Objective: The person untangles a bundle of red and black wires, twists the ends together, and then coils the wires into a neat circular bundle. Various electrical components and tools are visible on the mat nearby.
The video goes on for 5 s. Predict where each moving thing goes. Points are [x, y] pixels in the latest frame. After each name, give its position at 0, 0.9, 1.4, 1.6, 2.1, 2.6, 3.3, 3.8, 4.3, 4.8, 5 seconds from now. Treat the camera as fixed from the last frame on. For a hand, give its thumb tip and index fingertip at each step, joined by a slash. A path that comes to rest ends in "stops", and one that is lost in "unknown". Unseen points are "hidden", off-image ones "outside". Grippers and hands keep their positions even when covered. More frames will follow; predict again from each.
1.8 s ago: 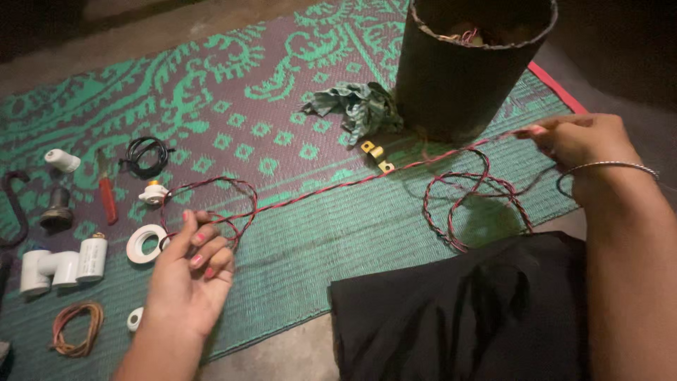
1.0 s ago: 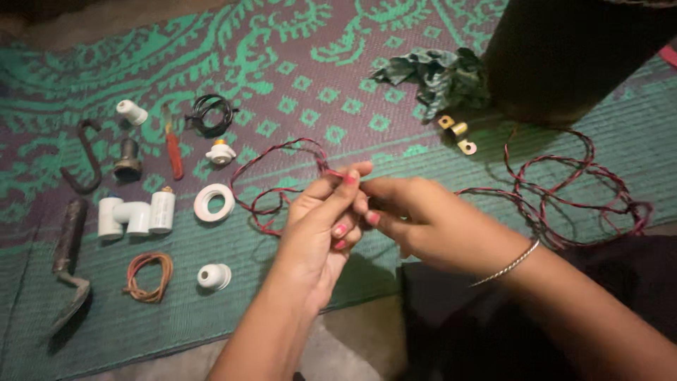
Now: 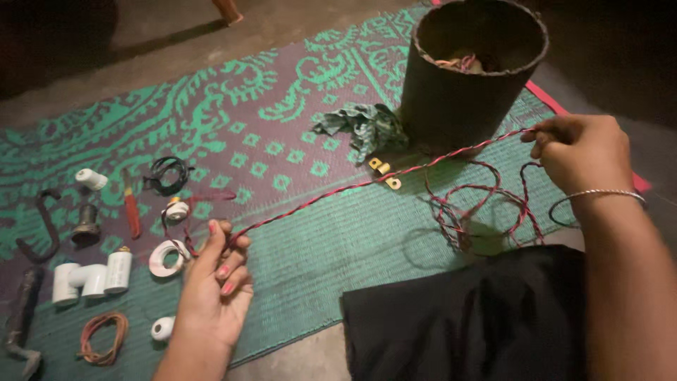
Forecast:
red and black twisted wire: [407, 171] [425, 214] [342, 179] [374, 170] [433, 176] [371, 239] [437, 222] [454, 236] [453, 219] [444, 225] [448, 227]
left hand: [209, 228]/[225, 232] [249, 211]/[268, 220] [186, 224]/[202, 230] [181, 227]/[197, 233] [171, 233]/[185, 238] [239, 218]/[256, 222] [223, 225]/[230, 225] [282, 239]/[286, 244] [299, 222]/[300, 228] [300, 236]/[306, 238] [309, 241]/[306, 233]
right hand: [543, 142]/[535, 134] [300, 240]/[299, 241] [389, 173]/[383, 171] [448, 151]/[446, 151] [528, 158]/[529, 157] [352, 178]/[349, 164] [315, 239]/[291, 237] [379, 189]/[363, 186] [314, 217]/[310, 211] [321, 226]/[305, 215] [317, 239]/[301, 226]

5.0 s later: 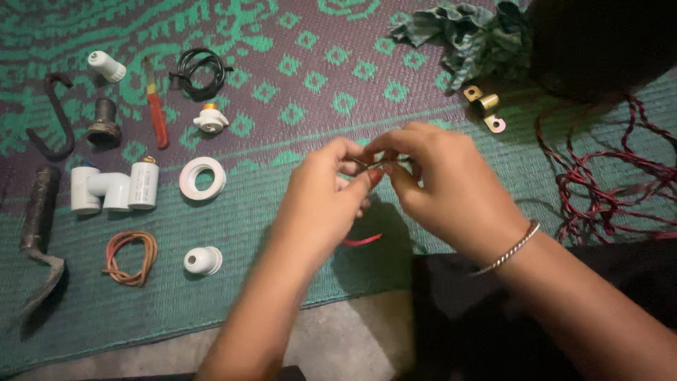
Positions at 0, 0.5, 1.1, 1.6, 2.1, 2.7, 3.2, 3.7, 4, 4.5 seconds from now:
left hand: [378, 174]/[373, 163] [379, 161]/[378, 175] [365, 131]/[388, 167] [368, 165]/[367, 147] [370, 162]/[369, 149] [370, 140]/[385, 160] [370, 165]/[370, 148] [374, 163]/[364, 158] [380, 151]/[369, 155] [368, 153]/[372, 159]
right hand: [391, 173]/[372, 154] [385, 160]/[386, 153] [384, 153]/[371, 146] [383, 155]/[378, 150] [387, 162]/[381, 161] [389, 150]/[385, 141] [383, 149]/[387, 144] [392, 156]/[387, 153] [391, 156]/[373, 146] [383, 155]/[379, 143]

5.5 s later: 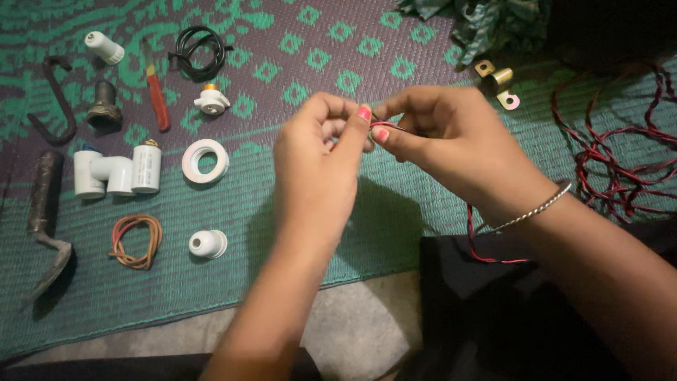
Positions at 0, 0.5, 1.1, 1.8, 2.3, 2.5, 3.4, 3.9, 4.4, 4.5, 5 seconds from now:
left hand: [368, 105]/[366, 116] [395, 124]/[392, 141] [379, 135]/[366, 142] [359, 130]/[350, 132] [346, 102]/[371, 115] [371, 102]/[374, 131] [387, 148]/[376, 134] [359, 128]/[346, 132] [377, 120]/[370, 130] [373, 113]/[375, 113] [397, 115]/[400, 105]
right hand: [380, 137]/[374, 124] [396, 128]/[389, 121] [394, 131]/[386, 118] [374, 133]/[378, 122] [389, 128]/[390, 121] [387, 136]/[384, 135] [397, 129]/[400, 126] [387, 135]/[387, 138] [396, 127]/[395, 124] [396, 129]/[397, 128] [414, 117]/[408, 128]

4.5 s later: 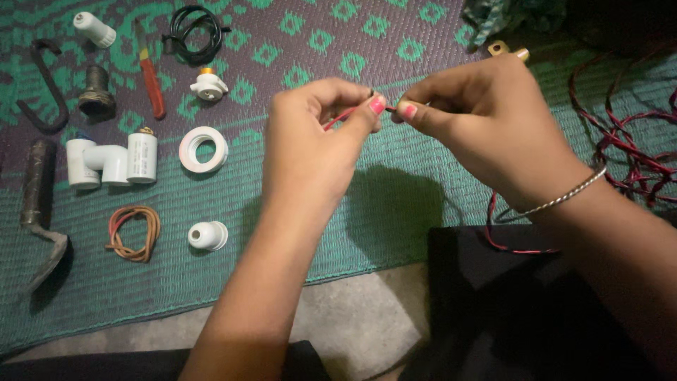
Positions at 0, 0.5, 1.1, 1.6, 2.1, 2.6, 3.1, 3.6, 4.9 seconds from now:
left hand: [380, 99]/[381, 100] [404, 101]/[407, 90] [393, 124]/[388, 104] [373, 124]/[373, 124] [393, 150]/[389, 137] [392, 143]/[387, 132] [386, 132]/[371, 126] [378, 115]/[379, 119] [403, 121]/[400, 120]
right hand: [403, 116]/[404, 116] [422, 103]/[415, 115] [427, 111]/[421, 117] [395, 131]/[384, 109] [398, 141]/[399, 131] [403, 140]/[401, 146] [393, 139]/[396, 130] [396, 126]/[394, 117] [418, 110]/[416, 127]

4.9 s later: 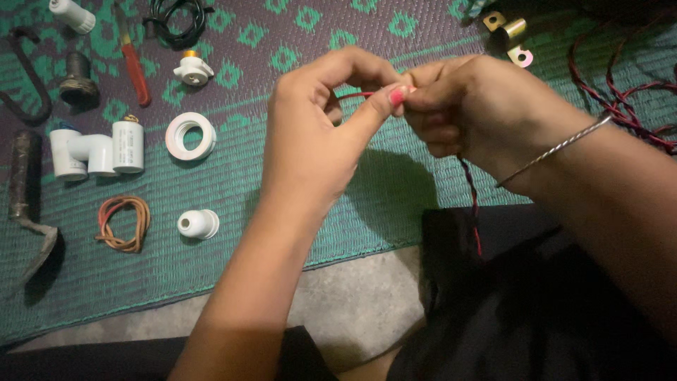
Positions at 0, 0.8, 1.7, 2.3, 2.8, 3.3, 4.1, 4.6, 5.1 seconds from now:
red and black twisted wire: [616, 111] [622, 135] [630, 106] [480, 188] [511, 201] [466, 122] [512, 94] [435, 89] [435, 105]
left hand: [391, 101]/[388, 101] [380, 79]/[389, 103] [378, 73]/[386, 50] [311, 25]/[303, 62] [434, 108]/[477, 191] [330, 110]/[294, 150] [381, 73]/[385, 99] [392, 79]/[396, 101] [411, 84]/[411, 97]
right hand: [406, 90]/[406, 108] [397, 62]/[396, 67] [392, 66]/[382, 110] [397, 97]/[408, 151] [469, 2]/[473, 22] outside/[552, 26] [388, 104]/[377, 116] [435, 48]/[395, 64] [446, 56]/[417, 67]

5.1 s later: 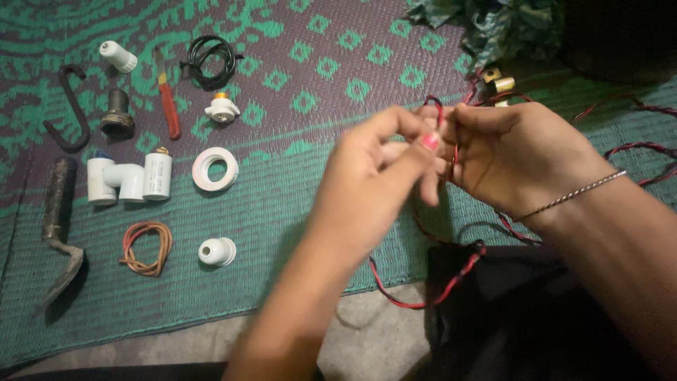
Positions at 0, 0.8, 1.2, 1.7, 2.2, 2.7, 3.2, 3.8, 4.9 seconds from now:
red and black twisted wire: [457, 153] [445, 142] [442, 188] [420, 117] [420, 114] [441, 118] [443, 116] [426, 187] [447, 115]
left hand: [437, 137]/[437, 148] [414, 158]/[395, 194] [367, 154]/[345, 174] [394, 126]/[404, 155] [398, 121]/[415, 145] [432, 149]/[445, 179] [428, 165]/[419, 205] [342, 125]/[336, 166] [435, 167]/[441, 170]
right hand: [467, 105]/[438, 113] [499, 70]/[467, 50] [453, 114]/[410, 133] [419, 126]/[410, 143] [421, 113]/[397, 133] [448, 88]/[415, 88] [492, 64]/[445, 48] [437, 146]/[392, 162] [452, 96]/[420, 86]

